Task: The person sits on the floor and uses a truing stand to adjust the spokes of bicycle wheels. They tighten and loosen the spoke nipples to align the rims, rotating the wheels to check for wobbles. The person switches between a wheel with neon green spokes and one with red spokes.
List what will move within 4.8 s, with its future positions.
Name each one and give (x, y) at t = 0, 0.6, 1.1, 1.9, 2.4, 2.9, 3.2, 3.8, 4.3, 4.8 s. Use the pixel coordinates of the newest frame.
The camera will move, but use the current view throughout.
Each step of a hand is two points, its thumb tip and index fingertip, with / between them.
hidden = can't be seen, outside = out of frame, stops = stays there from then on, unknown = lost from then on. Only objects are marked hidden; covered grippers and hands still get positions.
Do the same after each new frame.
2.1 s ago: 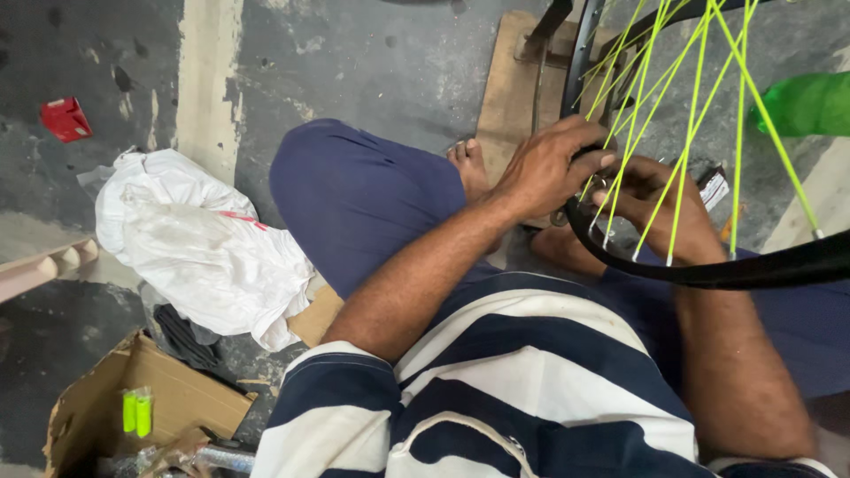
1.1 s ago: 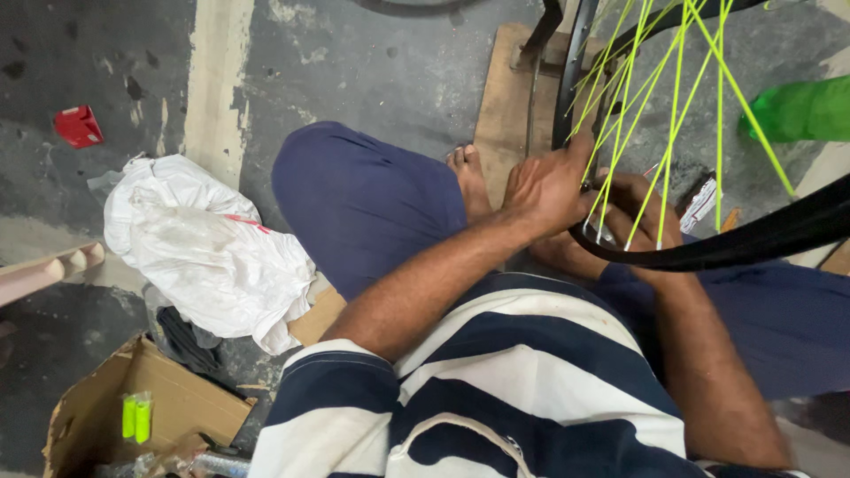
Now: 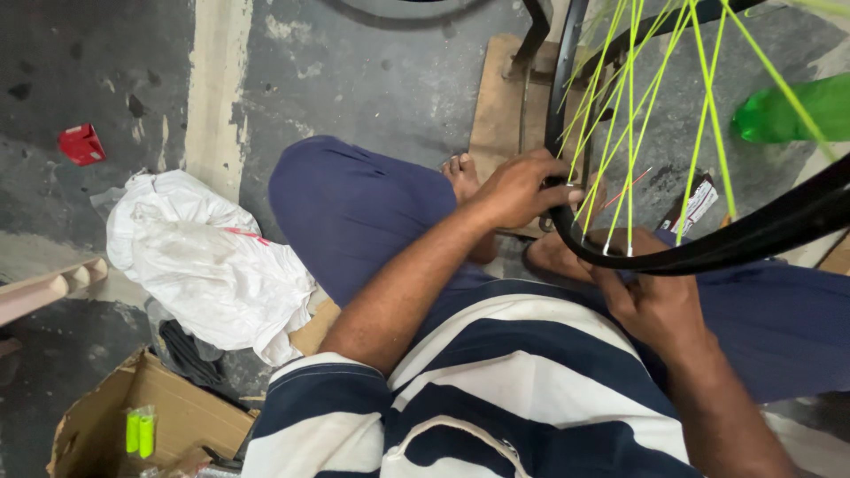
black bicycle wheel with neon green spokes: (671, 113) (673, 99) (674, 104) (680, 103) (669, 111) (703, 117) (676, 132) (683, 137) stops
small round metal spoke wrench: hidden (566, 191) (575, 197) (571, 193) (570, 176) (626, 162) (620, 175) (615, 177) (617, 178) (610, 178)
left hand: (580, 194)/(572, 170) (587, 198)/(575, 158) (569, 145)/(569, 128) (578, 165)/(576, 150) (570, 187)/(574, 148) (646, 280)/(628, 248) (543, 246)/(546, 228) (548, 251)/(556, 225) (551, 251)/(559, 225) (556, 254)/(565, 229)
right hand: (593, 259)/(596, 242) (599, 248)/(593, 225) (586, 216)/(592, 186) (587, 196)/(583, 180) (582, 180)/(573, 164) (630, 167)/(638, 154) (631, 173)/(644, 164) (624, 169)/(634, 163) (621, 177)/(627, 171) (617, 180)/(629, 172)

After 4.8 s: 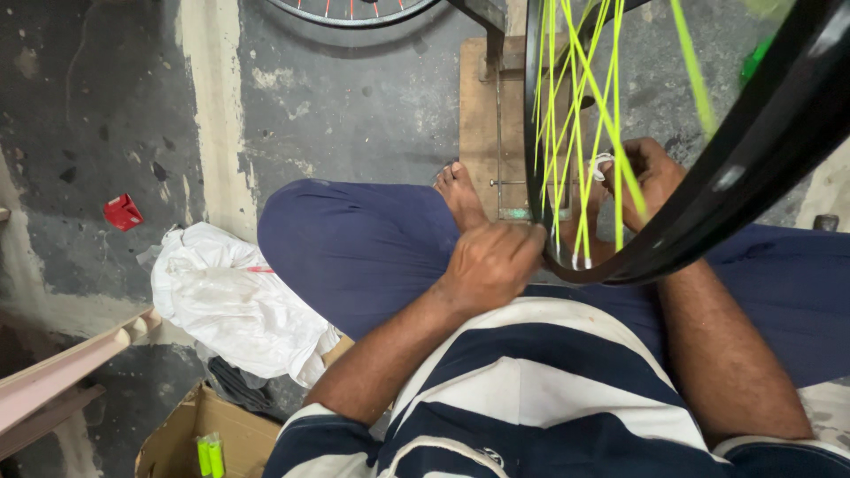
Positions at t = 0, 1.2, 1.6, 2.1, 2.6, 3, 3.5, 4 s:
black bicycle wheel with neon green spokes: (651, 119) (656, 83) (666, 73) (672, 56) (652, 63) (650, 98) (648, 109) (647, 110)
small round metal spoke wrench: (602, 166) (563, 159) (558, 166) (558, 162) (553, 155) (616, 154) (609, 158) (605, 157)
left hand: (539, 257)/(543, 232) (555, 136)/(554, 120) (557, 139)/(554, 122) (552, 140)/(552, 120) (645, 268)/(618, 229) (515, 200)/(512, 178) (500, 156)/(492, 182) (500, 178)/(501, 159)
right hand: (609, 168)/(622, 156) (565, 171)/(565, 143) (550, 183)/(555, 162) (556, 177)/(550, 144) (565, 153)/(564, 137) (621, 150)/(629, 138) (619, 149)/(626, 137) (615, 154)/(620, 151)

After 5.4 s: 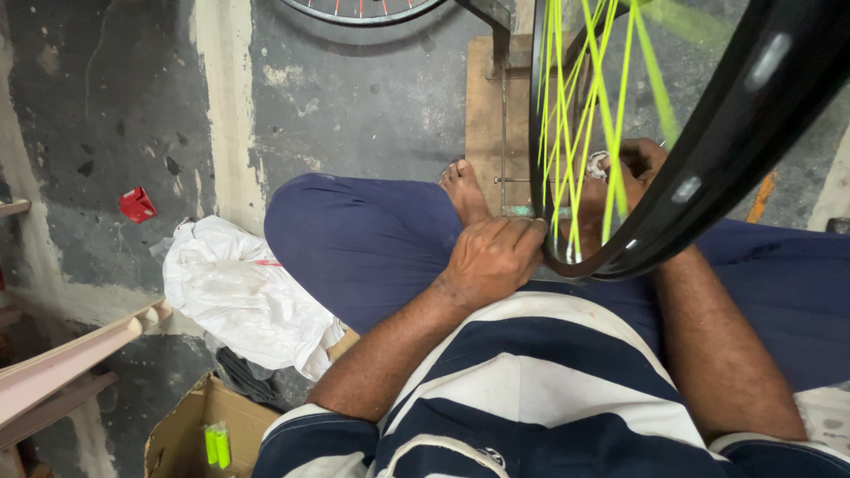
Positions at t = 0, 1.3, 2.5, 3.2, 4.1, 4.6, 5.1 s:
black bicycle wheel with neon green spokes: (644, 119) (655, 87) (656, 85) (653, 83) (652, 92) (647, 101) (650, 104)
small round metal spoke wrench: (598, 165) (555, 155) (562, 154) hidden (547, 158) (556, 158) (557, 178)
left hand: (538, 251)/(539, 224) (549, 112)/(550, 81) (566, 130)/(548, 74) (572, 143)/(554, 89) (552, 129)/(546, 102) (553, 130)/(552, 113) (552, 129)/(551, 107)
right hand: (604, 161)/(612, 150) (536, 173)/(581, 150) (567, 146)/(564, 135) (552, 171)/(543, 149) (555, 178)/(558, 160) (563, 159)/(549, 129) (554, 161)/(557, 137)

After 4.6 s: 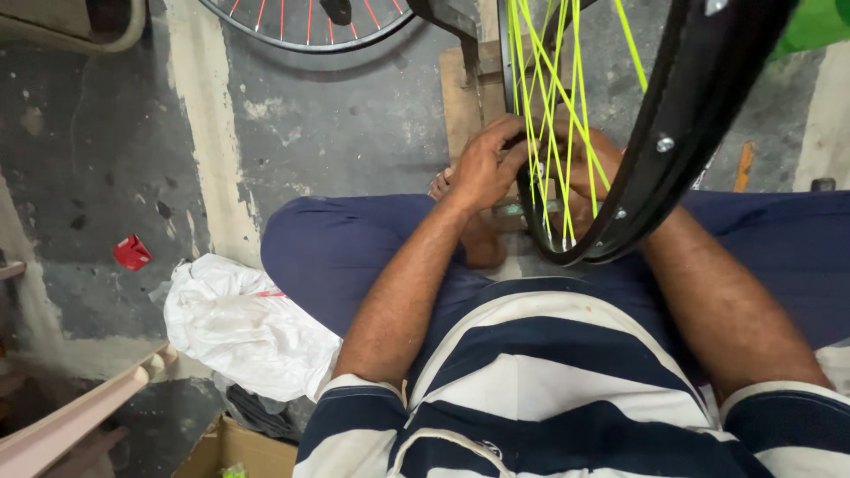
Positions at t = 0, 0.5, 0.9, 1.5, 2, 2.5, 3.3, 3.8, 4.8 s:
black bicycle wheel with neon green spokes: (618, 106) (621, 109) (619, 109) (622, 111) (616, 120) (624, 122) stops
small round metal spoke wrench: (538, 170) (543, 188) (539, 173) (540, 178) (561, 153) (558, 164) (577, 156) (588, 151) (585, 153)
left hand: (532, 143)/(529, 128) (530, 142)/(527, 121) (528, 145)/(532, 123) (528, 138)/(527, 110) (563, 276)/(558, 249) (527, 249)/(532, 222) (529, 253)/(528, 224) (532, 252)/(532, 226) (535, 251)/(535, 227)
right hand: (544, 170)/(527, 143) (537, 173)/(538, 149) (530, 181)/(543, 149) (534, 178)/(531, 141) (549, 145)/(562, 128) (559, 165)/(564, 143) (587, 158)/(592, 135) stops

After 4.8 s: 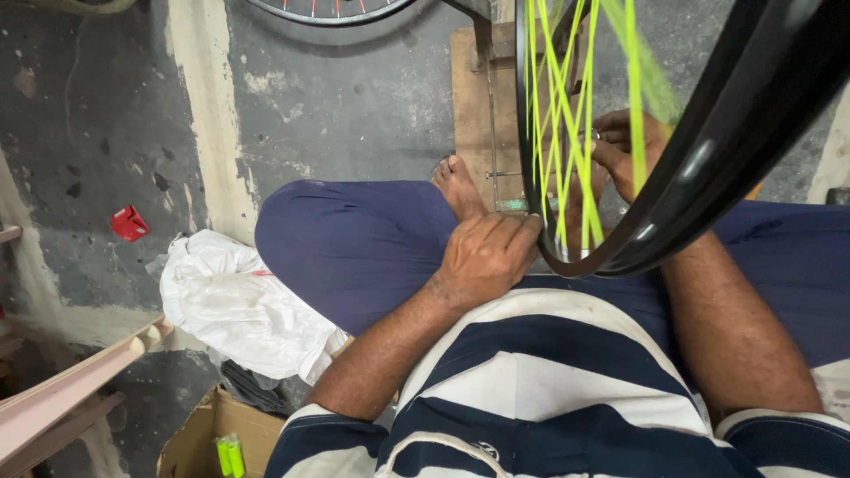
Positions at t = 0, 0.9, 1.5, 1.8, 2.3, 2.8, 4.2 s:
black bicycle wheel with neon green spokes: (631, 113) (637, 98) (638, 100) (641, 100) (638, 103) (641, 102) (635, 70)
small round metal spoke wrench: (591, 139) (543, 158) (539, 161) (537, 167) (534, 168) (549, 149) (539, 154)
left hand: (534, 242)/(536, 217) (531, 242)/(537, 218) (532, 242)/(535, 219) (531, 243)/(539, 221) (528, 240)/(537, 221) (529, 240)/(540, 219) (539, 121)/(537, 102)
right hand: (589, 145)/(599, 124) (555, 162)/(554, 137) (536, 175)/(543, 146) (539, 179)/(530, 159) (516, 187)/(544, 157) (560, 154)/(555, 134) (544, 156)/(540, 136)

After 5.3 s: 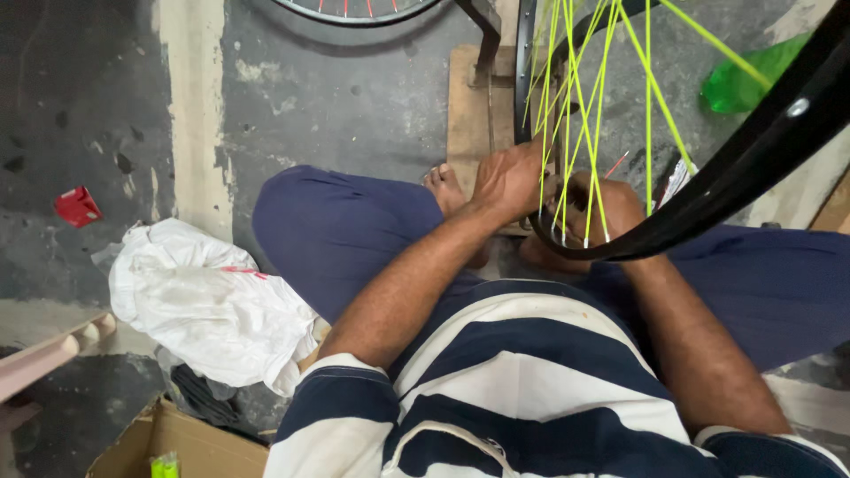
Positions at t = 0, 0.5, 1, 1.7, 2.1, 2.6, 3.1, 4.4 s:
black bicycle wheel with neon green spokes: (651, 106) (644, 103) (637, 100) (637, 82) (646, 35) outside (668, 9) (632, 103)
small round metal spoke wrench: hidden (547, 164) (540, 158) (543, 187) (544, 177) (544, 183) hidden hidden
left hand: (558, 180)/(545, 146) (547, 150)/(545, 135) (543, 159)/(540, 139) (546, 197)/(561, 179) (557, 185)/(541, 164) (545, 164)/(537, 153) (629, 257)/(604, 230) (533, 255)/(535, 224)
right hand: (556, 208)/(566, 191) (563, 224)/(560, 205) (571, 241)/(571, 220) (584, 259)/(579, 242) (584, 252)/(584, 228) (545, 186)/(545, 156) (585, 165)/(595, 149) (552, 177)/(554, 168)

